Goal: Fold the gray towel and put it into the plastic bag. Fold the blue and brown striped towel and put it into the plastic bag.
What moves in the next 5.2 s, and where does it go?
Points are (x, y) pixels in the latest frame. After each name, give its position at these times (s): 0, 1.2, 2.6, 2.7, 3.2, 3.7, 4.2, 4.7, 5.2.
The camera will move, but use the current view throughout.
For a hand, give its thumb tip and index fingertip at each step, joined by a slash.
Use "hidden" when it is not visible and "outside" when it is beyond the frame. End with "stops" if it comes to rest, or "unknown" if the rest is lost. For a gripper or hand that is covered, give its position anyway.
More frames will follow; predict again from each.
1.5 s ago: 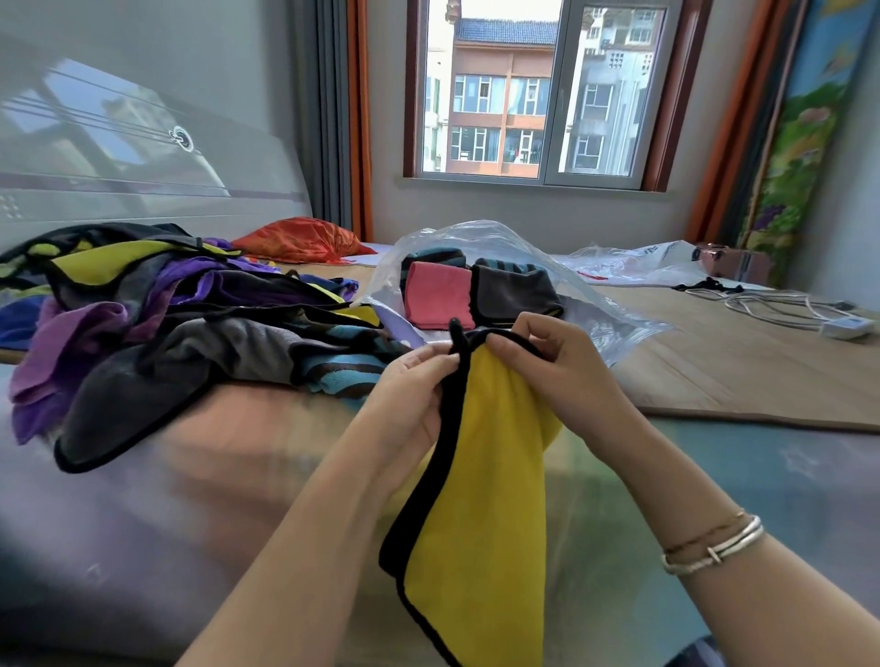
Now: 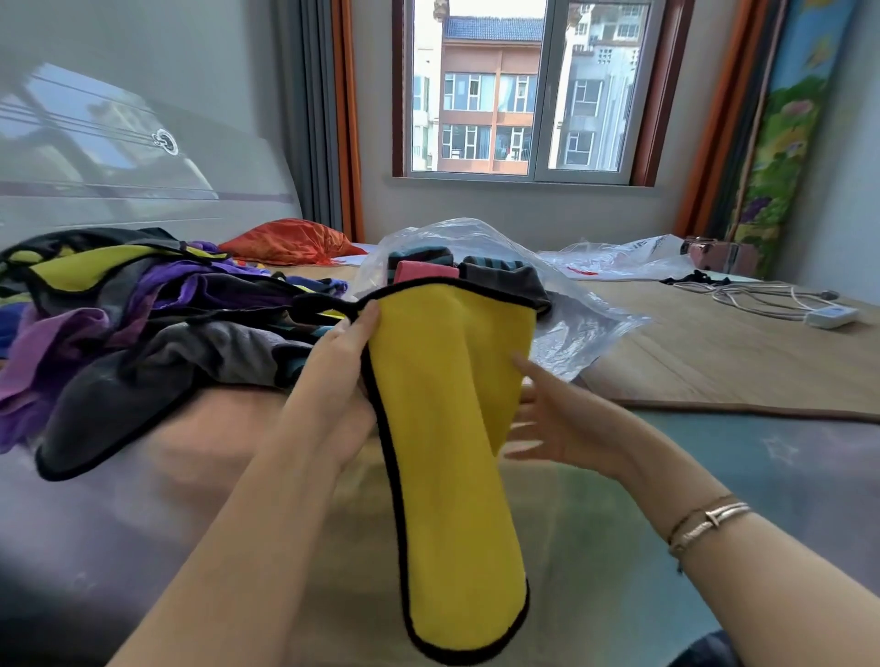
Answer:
yellow towel with black trim: (451, 447) (459, 440) (496, 288) (501, 291) stops
gray towel with blue backing: (158, 378) (158, 378) (158, 378) (158, 378) (158, 378) (158, 378) (158, 378) (158, 378) (194, 380)
left hand: (381, 299)/(409, 298) (390, 411)/(401, 343) (459, 299)/(441, 272) (458, 320)/(445, 294) (470, 332)/(458, 310) (460, 308)/(448, 284) (367, 353)/(394, 345) (295, 392)/(302, 363) (313, 359)/(345, 349)
right hand: (498, 363)/(479, 403) (505, 406)/(507, 363) (519, 271)/(546, 269) (494, 293)/(532, 265) (468, 306)/(488, 280) (465, 313)/(484, 288) (431, 354)/(430, 350) (359, 383)/(360, 369) (358, 334)/(323, 359)

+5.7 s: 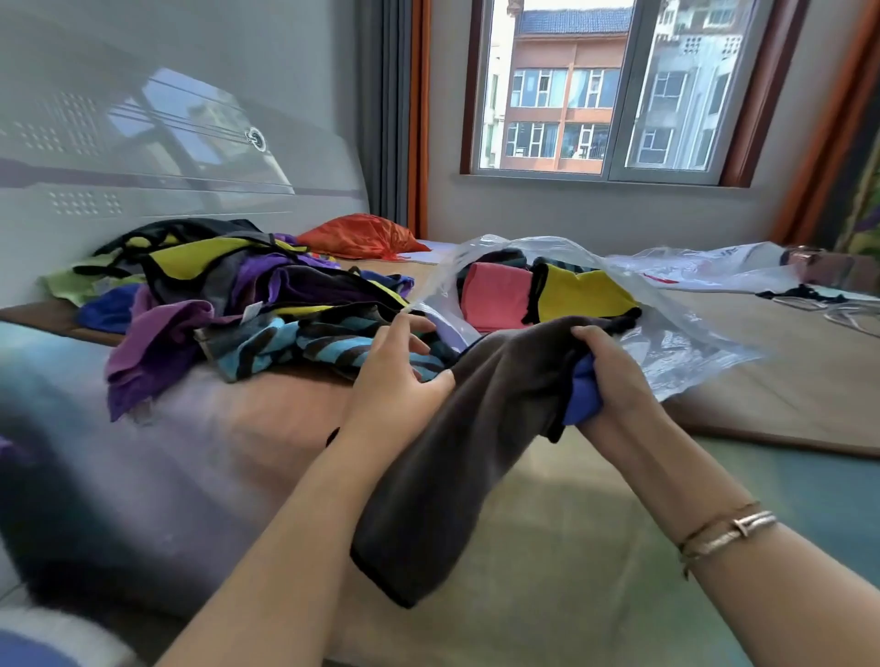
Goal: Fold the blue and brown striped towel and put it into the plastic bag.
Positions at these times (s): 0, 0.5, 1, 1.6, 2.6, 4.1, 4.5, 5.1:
gray towel with blue backing: (474, 433) (599, 510) (547, 461) (524, 468) (525, 484) (523, 423) (556, 469) (529, 438)
left hand: (451, 367)/(439, 331) (579, 400)/(594, 381) (468, 338)/(498, 341) (414, 323)/(415, 328) (427, 374)/(429, 354) (403, 355)/(404, 351) (464, 356)/(461, 360) (541, 342)/(540, 344)
right hand: (562, 329)/(555, 340) (624, 354)/(595, 380) (683, 324)/(595, 348) (593, 395)/(577, 398) (664, 388)/(628, 398) (648, 387)/(641, 384) (638, 360)/(640, 392) (551, 336)/(500, 344)

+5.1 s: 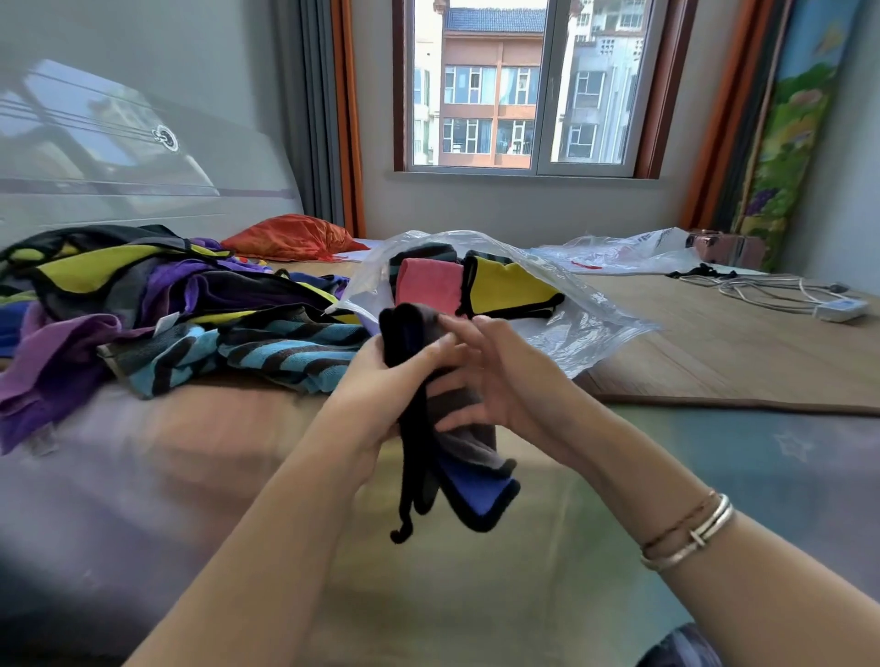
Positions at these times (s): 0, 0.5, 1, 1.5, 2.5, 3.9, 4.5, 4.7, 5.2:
gray towel with blue backing: (443, 419) (419, 377) (450, 432) (438, 437) (480, 387) (444, 264) (434, 281) stops
clear plastic bag: (492, 300) (492, 300) (492, 300) (492, 300) (492, 300) (464, 281) (486, 278) (491, 290) (491, 290)
left hand: (450, 329)/(451, 332) (371, 316)/(378, 287) (432, 407)/(417, 352) (430, 376)/(423, 367) (399, 305)/(383, 298) (399, 239)/(401, 257) (399, 255)/(386, 257) (375, 288)/(343, 278) (371, 416)/(358, 374)
right hand: (459, 323)/(414, 335) (485, 395)/(447, 383) (507, 409)/(504, 397) (498, 379)/(494, 411) (487, 330)/(482, 318) (395, 305)/(406, 265) (421, 321)/(423, 278) (423, 333)/(429, 300) (409, 405)/(422, 389)

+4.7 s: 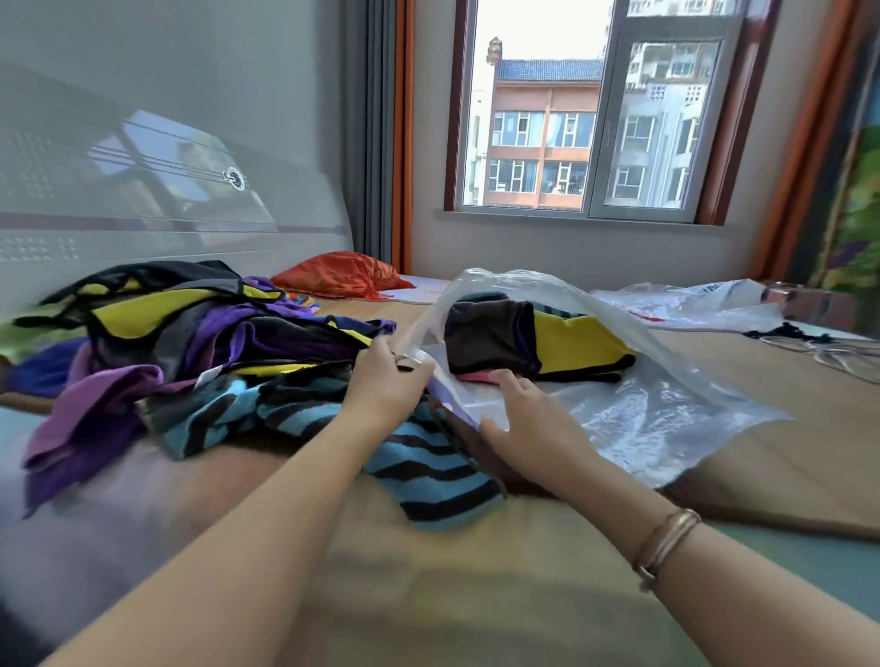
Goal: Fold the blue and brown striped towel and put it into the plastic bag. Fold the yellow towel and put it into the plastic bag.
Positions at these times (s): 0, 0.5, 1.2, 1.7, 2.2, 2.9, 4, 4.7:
blue and brown striped towel: (309, 424) (309, 424) (334, 476) (569, 652) (568, 618) (542, 629) (554, 648) (529, 626)
left hand: (430, 356)/(395, 340) (417, 508)/(404, 452) (503, 499)/(487, 517) (552, 555)/(578, 484) (542, 592)/(546, 509) (484, 609)/(464, 566) (528, 475)/(532, 489) (545, 452)/(561, 468)
right hand: (483, 413)/(490, 371) (468, 515)/(483, 488) (527, 457)/(502, 446) (605, 492)/(590, 501) (706, 419)/(690, 434) (748, 415)/(767, 469) (556, 485)/(592, 514) (567, 432)/(553, 477)

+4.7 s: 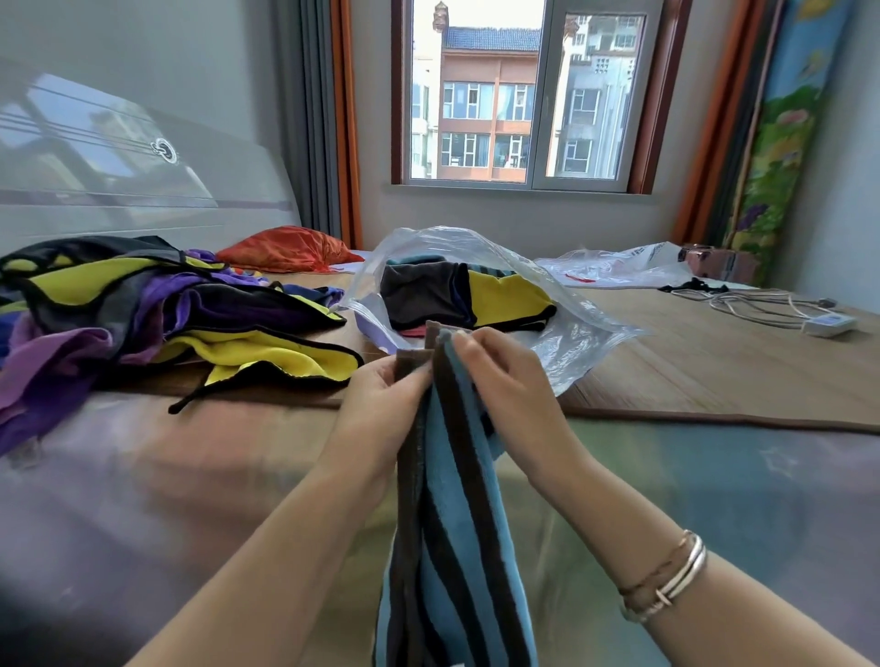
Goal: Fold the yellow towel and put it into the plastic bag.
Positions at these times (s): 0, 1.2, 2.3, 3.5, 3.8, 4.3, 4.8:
blue and brown striped towel: (454, 509) (444, 486) (420, 498) (426, 419) (431, 416) (461, 285) (494, 297)
left hand: (444, 353)/(457, 365) (372, 350)/(400, 345) (401, 364)/(348, 300) (379, 391)/(377, 344) (385, 323)/(371, 317) (427, 326)/(415, 302) (482, 342)/(458, 314)
right hand: (455, 333)/(446, 367) (482, 354)/(504, 320) (513, 349)/(492, 392) (479, 356)/(478, 323) (467, 367)/(460, 352) (488, 270)/(499, 253) (523, 278)/(536, 258)

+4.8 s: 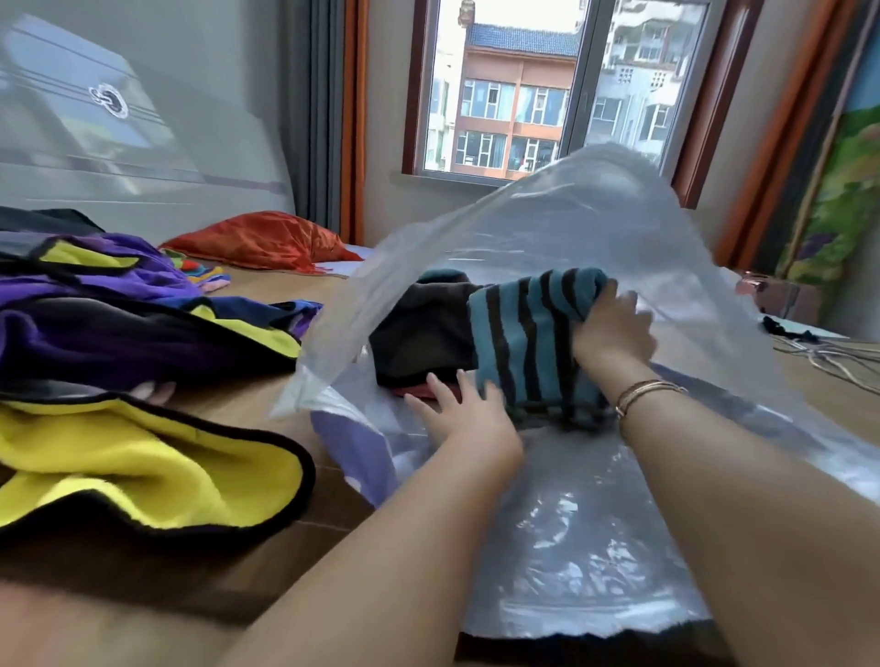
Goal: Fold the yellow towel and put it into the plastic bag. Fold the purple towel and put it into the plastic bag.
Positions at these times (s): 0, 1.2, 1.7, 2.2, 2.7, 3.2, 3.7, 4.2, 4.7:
yellow and gray towel with loop: (144, 468) (144, 468) (144, 468) (144, 468) (183, 511) (401, 661) outside outside outside
left hand: (524, 432)/(486, 374) (521, 470)/(470, 429) (283, 554)/(373, 532) outside outside outside outside outside outside
right hand: (590, 321)/(612, 292) (489, 394)/(501, 344) (432, 527)/(407, 467) (124, 566)/(145, 460) (221, 579)/(163, 592) outside unknown

